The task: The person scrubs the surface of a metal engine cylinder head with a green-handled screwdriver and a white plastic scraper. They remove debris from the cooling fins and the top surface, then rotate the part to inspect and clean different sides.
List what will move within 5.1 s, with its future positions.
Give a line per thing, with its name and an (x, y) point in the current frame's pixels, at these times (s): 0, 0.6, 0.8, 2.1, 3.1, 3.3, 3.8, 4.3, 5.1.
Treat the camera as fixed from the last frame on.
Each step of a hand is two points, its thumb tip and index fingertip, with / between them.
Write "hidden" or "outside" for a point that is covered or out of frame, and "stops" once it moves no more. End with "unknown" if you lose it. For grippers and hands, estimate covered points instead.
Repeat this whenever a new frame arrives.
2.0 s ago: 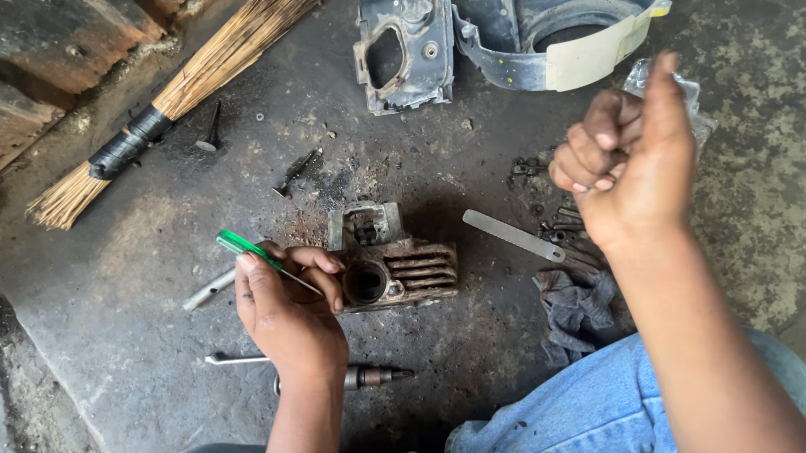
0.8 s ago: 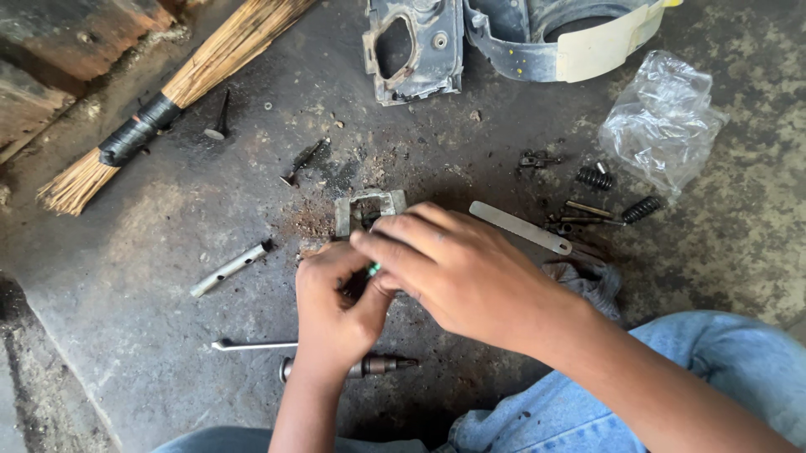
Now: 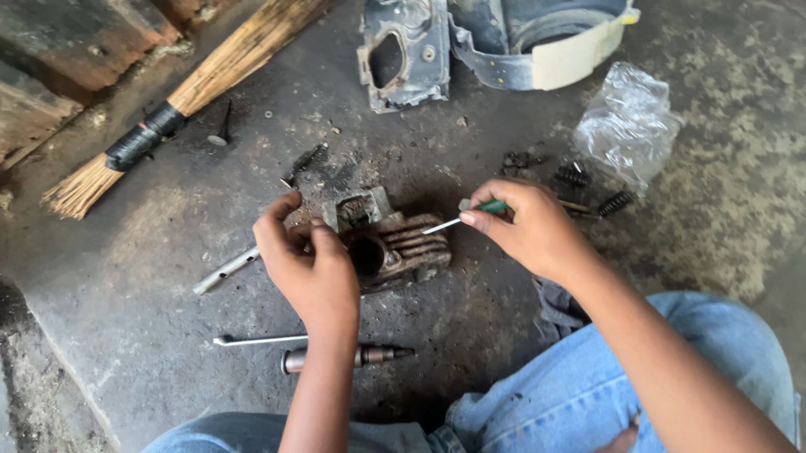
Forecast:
green-handled screwdriver: (474, 213) (468, 211) (467, 218) (464, 237) (474, 235) (457, 244) (446, 230) (444, 209) (472, 220)
left hand: (317, 228)/(299, 200) (352, 228)/(354, 211) (357, 230)/(360, 215) (366, 239)/(373, 224) (359, 237)/(369, 224) (363, 237)/(371, 224) (354, 228)/(359, 216) (353, 230)/(362, 218) (362, 231)/(370, 219)
right hand: (470, 222)/(480, 214) (469, 201)/(468, 201) (464, 218)/(463, 209) (450, 235)/(457, 237) (458, 238)/(467, 227) (445, 251)/(463, 249) (443, 233)/(457, 228) (450, 213)/(448, 227) (465, 230)/(465, 217)

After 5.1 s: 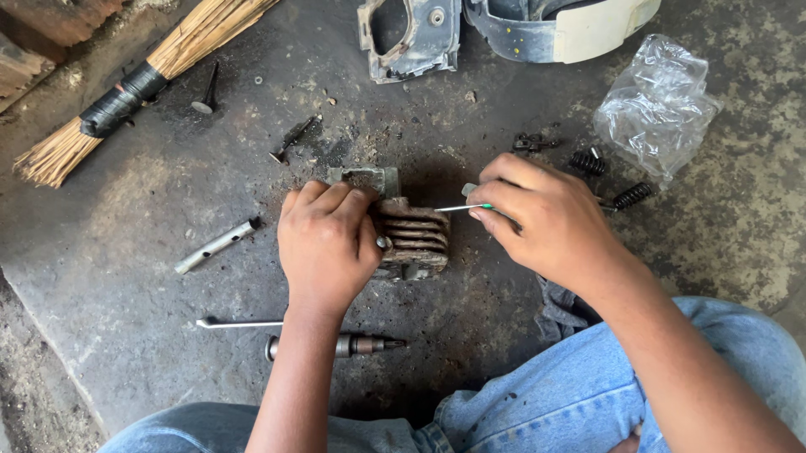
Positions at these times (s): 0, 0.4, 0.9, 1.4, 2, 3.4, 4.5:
finned metal cylinder head: (388, 232) (390, 233) (387, 233) (391, 230) (393, 231) (390, 225) (394, 215)
green-handled screwdriver: (482, 206) (455, 216) (458, 216) (450, 218) (450, 214) (464, 208) (458, 213)
right hand: (474, 217)/(475, 202) (459, 222)/(461, 215) (457, 231)/(458, 225) (455, 238)/(454, 230) (458, 220)/(456, 220) (473, 217)/(478, 218) (450, 217)/(456, 222)

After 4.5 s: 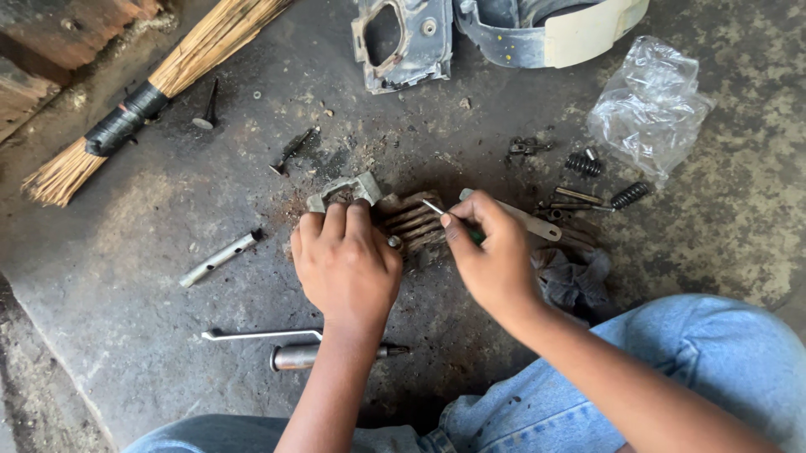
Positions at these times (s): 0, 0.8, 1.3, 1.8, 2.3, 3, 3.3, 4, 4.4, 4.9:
finned metal cylinder head: (390, 224) (385, 228) (392, 240) (393, 237) (392, 226) (391, 228) (393, 228) (392, 224) (392, 232) (393, 233)
green-handled screwdriver: (453, 220) (460, 218) (433, 224) (457, 219) (453, 215) (474, 217) (487, 209) (453, 203) (476, 218) (484, 217)
right hand: (446, 224)/(452, 228) (443, 215)/(452, 218) (437, 188)/(445, 201) (452, 212)/(469, 216) (456, 220)/(467, 211) (454, 213)/(469, 218) (467, 210)/(485, 229) (451, 207)/(456, 227) (463, 223)/(480, 226) (471, 223)/(487, 220)

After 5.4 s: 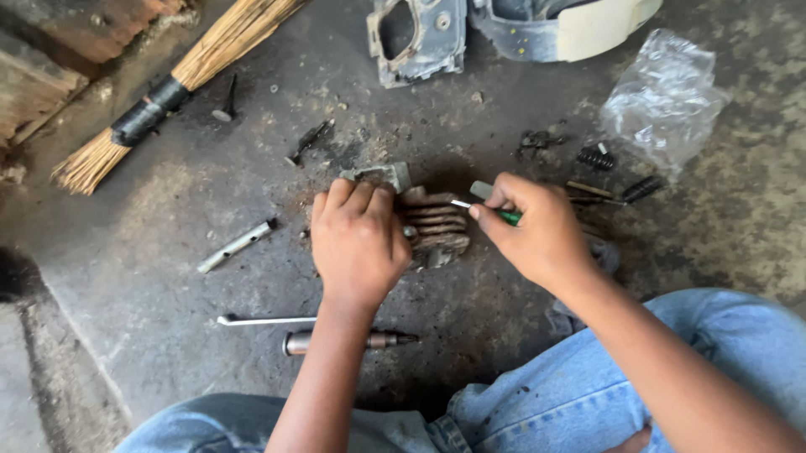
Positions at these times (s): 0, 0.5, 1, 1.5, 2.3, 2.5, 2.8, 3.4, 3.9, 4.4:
green-handled screwdriver: (496, 213) (496, 217) (494, 207) (482, 210) (488, 210) (470, 216) (480, 212) (477, 212) (482, 210) (472, 205)
right hand: (476, 213)/(497, 217) (481, 224)/(491, 219) (482, 209)/(495, 207) (468, 213)/(482, 210) (472, 214)/(487, 205) (456, 222)/(471, 217) (466, 218)/(474, 213) (472, 214)/(483, 205) (463, 208)/(480, 202) (469, 198)/(484, 209)

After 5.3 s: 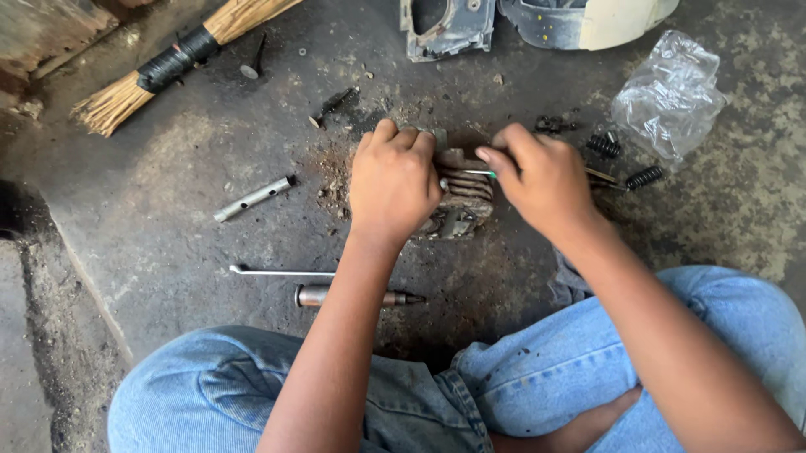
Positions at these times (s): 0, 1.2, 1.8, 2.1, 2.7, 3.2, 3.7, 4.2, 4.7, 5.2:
finned metal cylinder head: (441, 186) (427, 182) (427, 181) (429, 181) (427, 180) (432, 173) (430, 178) (427, 180) stops
green-handled screwdriver: (489, 174) (508, 141) (477, 143) (506, 135) (479, 149) (479, 153) (562, 133) (514, 276) stops
flat pale scraper blade: (504, 150) (504, 150) (504, 150) (504, 150) (504, 150) (504, 150) (504, 150) (523, 177) (504, 149) (484, 168)
left hand: (425, 160)/(425, 151) (376, 120)/(380, 112) (374, 129)/(378, 108) (376, 124)/(373, 102) (375, 127)/(377, 105) (379, 126)/(379, 106) stops
right hand: (480, 150)/(501, 147) (500, 158)/(519, 147) (485, 158)/(483, 151) (518, 141)/(510, 146) (482, 158)/(494, 160) (486, 162)/(499, 165) (566, 146)/(565, 140) (526, 188)/(537, 172) (528, 165)/(514, 154) (496, 186)/(494, 171)

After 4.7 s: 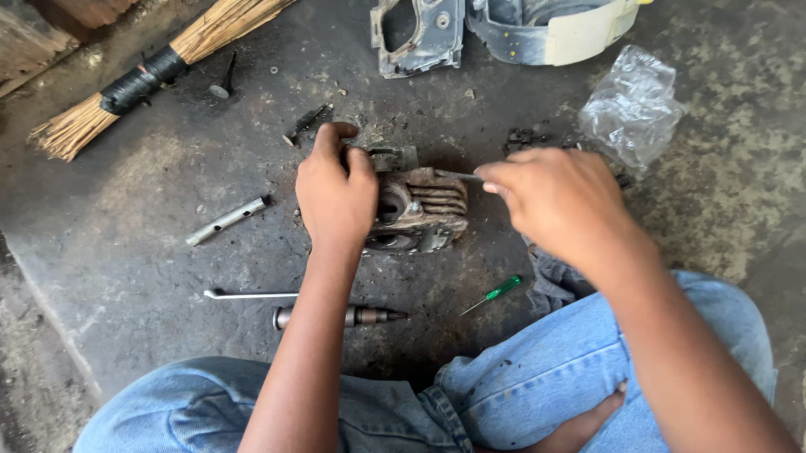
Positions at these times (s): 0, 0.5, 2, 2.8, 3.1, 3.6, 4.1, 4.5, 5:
flat pale scraper blade: (472, 177) (445, 200) (442, 192) (428, 167) (439, 160) (455, 121) (440, 147) (424, 146) (433, 136)
left hand: (351, 151)/(350, 135) (351, 150)/(349, 135) (353, 155)/(352, 136) (410, 201)/(421, 173) (420, 191)/(429, 174) (384, 178)/(403, 150) (382, 182)/(377, 186) stops
right hand: (498, 187)/(484, 176) (468, 209)/(466, 193) (478, 201)/(470, 186) (462, 174)/(465, 178) (444, 164)/(444, 147) (444, 162)/(433, 160) (431, 170)/(423, 169) (427, 172)/(420, 175) (450, 161)/(450, 169)

